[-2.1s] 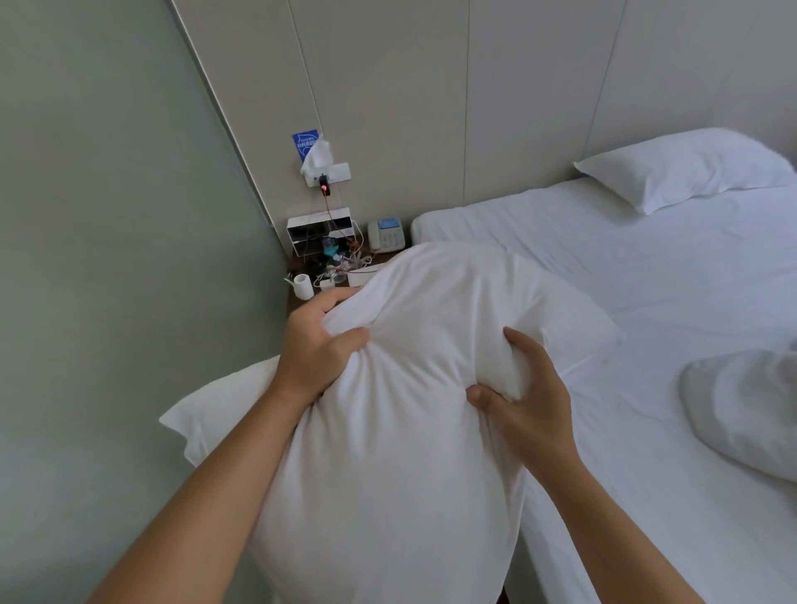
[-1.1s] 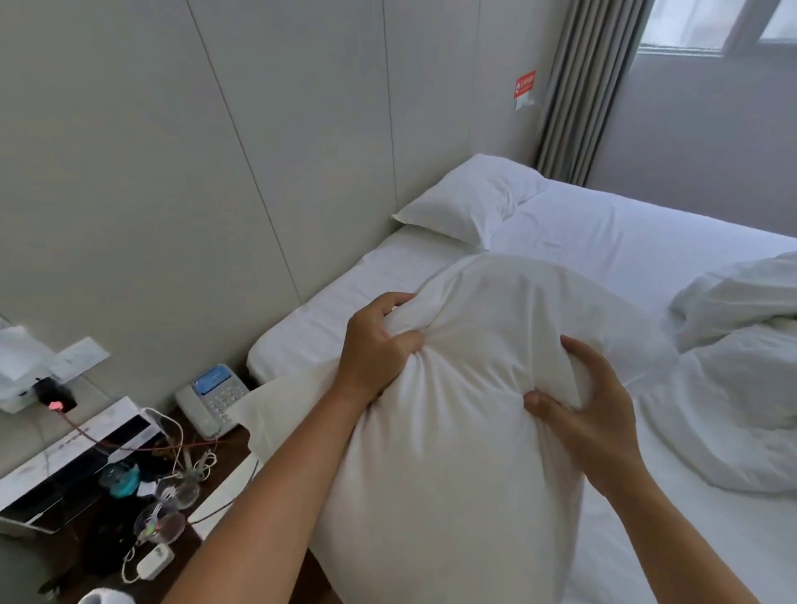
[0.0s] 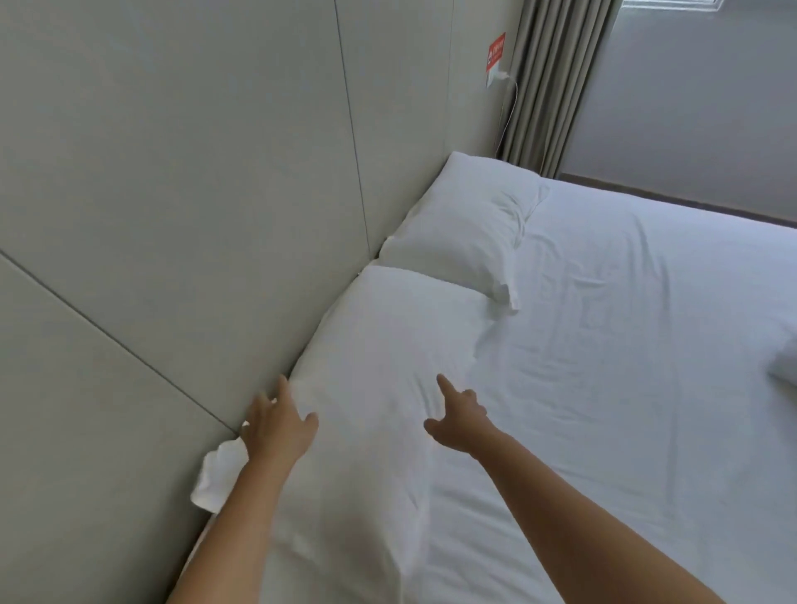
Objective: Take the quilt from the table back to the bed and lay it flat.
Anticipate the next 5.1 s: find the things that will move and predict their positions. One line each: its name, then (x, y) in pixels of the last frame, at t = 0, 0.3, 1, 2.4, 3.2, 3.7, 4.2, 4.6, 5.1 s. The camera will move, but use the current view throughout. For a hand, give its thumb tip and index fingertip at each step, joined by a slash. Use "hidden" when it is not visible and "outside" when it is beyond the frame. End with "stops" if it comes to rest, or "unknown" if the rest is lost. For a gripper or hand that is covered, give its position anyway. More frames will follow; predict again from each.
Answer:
white quilt: (786, 364) (786, 364) (786, 364) (786, 364) outside outside outside outside outside
left hand: (314, 413)/(277, 383) (347, 436)/(320, 408) (652, 523)/(635, 493) outside outside outside outside unknown
right hand: (426, 419)/(441, 372) (422, 433)/(432, 392) outside unknown

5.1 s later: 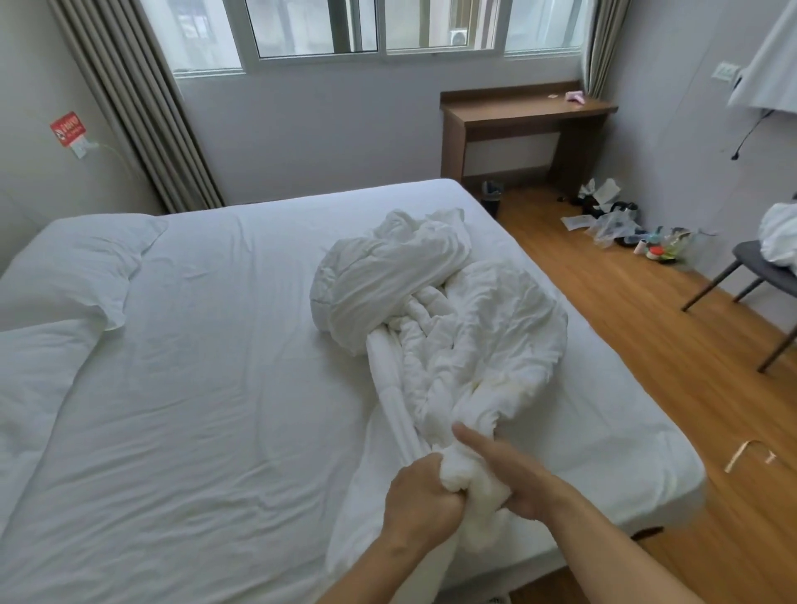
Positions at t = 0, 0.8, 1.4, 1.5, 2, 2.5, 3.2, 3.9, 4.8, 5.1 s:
white quilt: (442, 342) (481, 318) (497, 341) (492, 339) (480, 331) (439, 358) (345, 252) (354, 317) (354, 331) (351, 332)
left hand: (459, 483)/(452, 488) (496, 335)/(459, 351) (545, 379)/(536, 385) (486, 327)/(464, 313) (358, 297)/(358, 304) unknown
right hand: (449, 428)/(445, 439) (553, 349)/(539, 336) (484, 330)/(512, 304) (476, 334)/(505, 313) (483, 347)/(482, 345) (449, 404)/(466, 361) (288, 102)/(290, 66) (455, 403)/(436, 387) (457, 345)/(465, 318) (452, 418)/(447, 416)

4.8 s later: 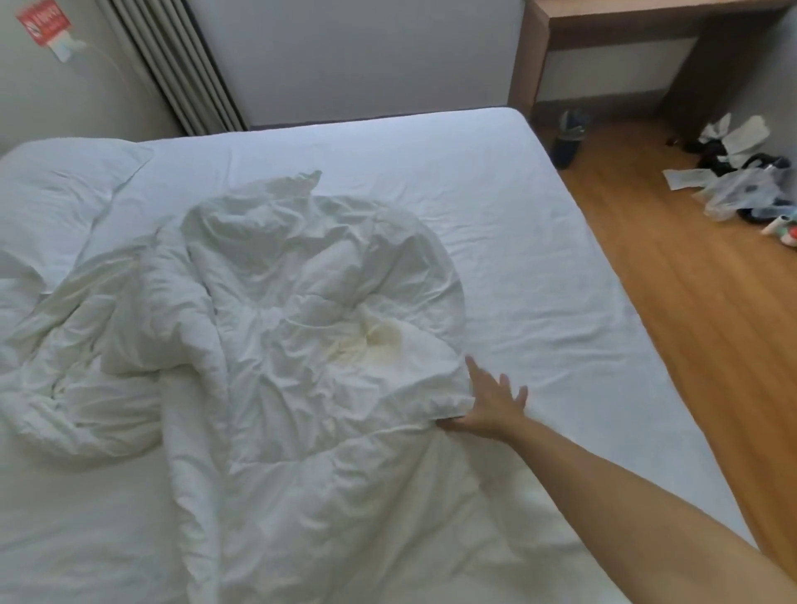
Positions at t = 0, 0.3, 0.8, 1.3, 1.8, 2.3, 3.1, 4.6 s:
white quilt: (293, 361) (285, 367) (280, 362) (321, 231) (327, 272) (277, 280) outside (61, 334)
right hand: (429, 423)/(462, 363) (391, 553)/(394, 532) (383, 407)/(427, 397) (397, 12)/outside (354, 261)/(359, 232) (246, 450)/(252, 415) outside (0, 455)/outside

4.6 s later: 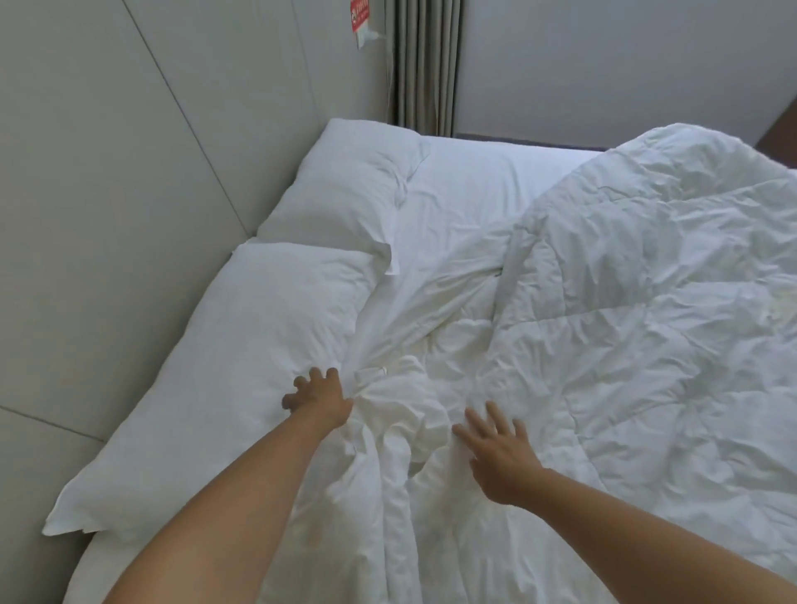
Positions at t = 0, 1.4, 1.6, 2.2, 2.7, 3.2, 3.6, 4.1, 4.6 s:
white quilt: (610, 361) (496, 366) (520, 380) (618, 444) (709, 466) (709, 466) outside outside outside
left hand: (352, 398)/(328, 379) (318, 372)/(304, 342) (308, 384)/(302, 370) (201, 520)/(171, 489) outside outside outside outside outside
right hand: (474, 458)/(456, 426) (394, 284)/(407, 270) (427, 412)/(433, 391) outside/(578, 558) outside outside outside outside outside

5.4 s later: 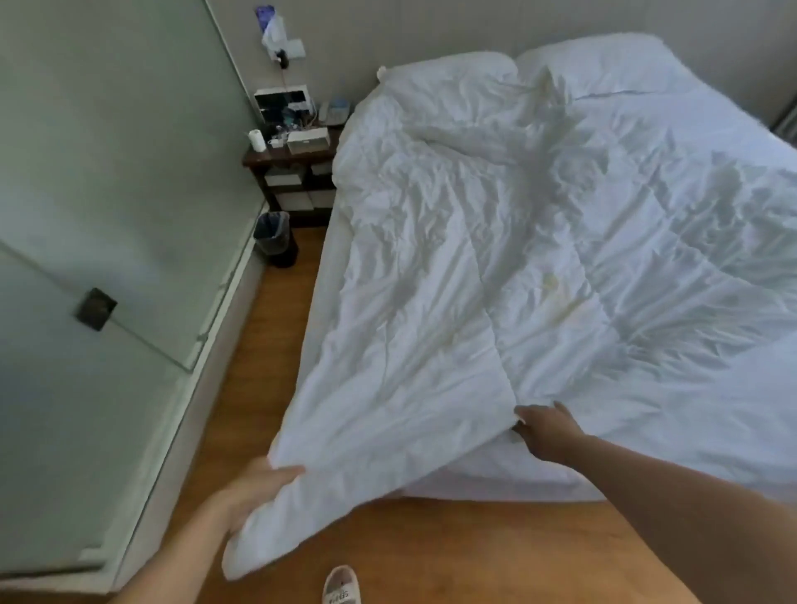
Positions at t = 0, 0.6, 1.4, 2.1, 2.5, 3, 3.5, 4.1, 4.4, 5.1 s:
white quilt: (523, 280) (513, 298) (494, 305) (494, 305) (494, 305) (724, 197) outside outside outside outside
left hand: (310, 477)/(297, 471) (426, 554)/(429, 516) outside/(361, 603) outside outside outside outside outside outside outside
right hand: (514, 422)/(521, 427) (451, 552)/(474, 573) outside outside outside outside outside outside outside outside

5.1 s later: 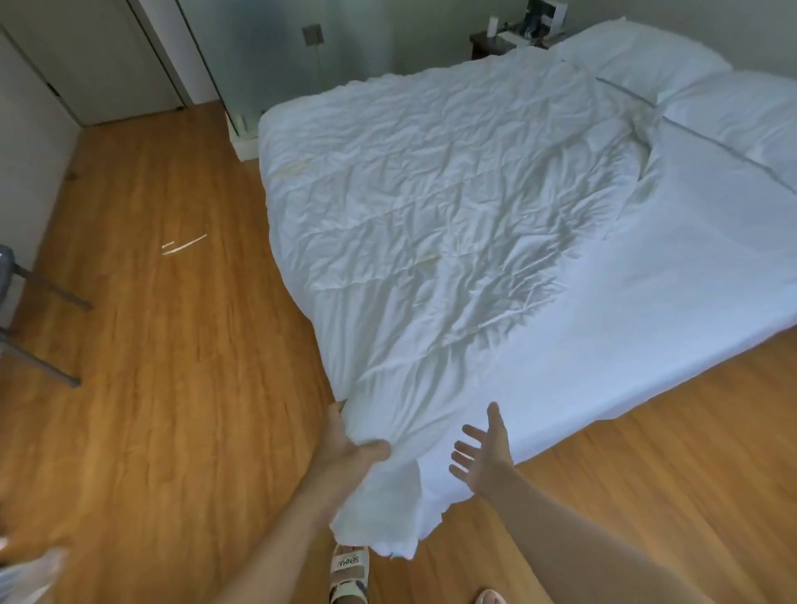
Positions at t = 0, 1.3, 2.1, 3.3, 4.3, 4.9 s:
white quilt: (436, 218) (459, 274) (459, 237) (459, 237) (459, 237) (398, 324)
left hand: (393, 448)/(359, 403) (404, 600)/(398, 562) (449, 418)/(456, 420) (173, 234)/(182, 238) (285, 350)/(303, 351) (301, 411)/(323, 393)
right hand: (494, 405)/(459, 432) (486, 498)/(477, 507) (553, 430)/(556, 436) (279, 291)/(275, 284) (282, 424)/(289, 427) (331, 488)/(342, 501)

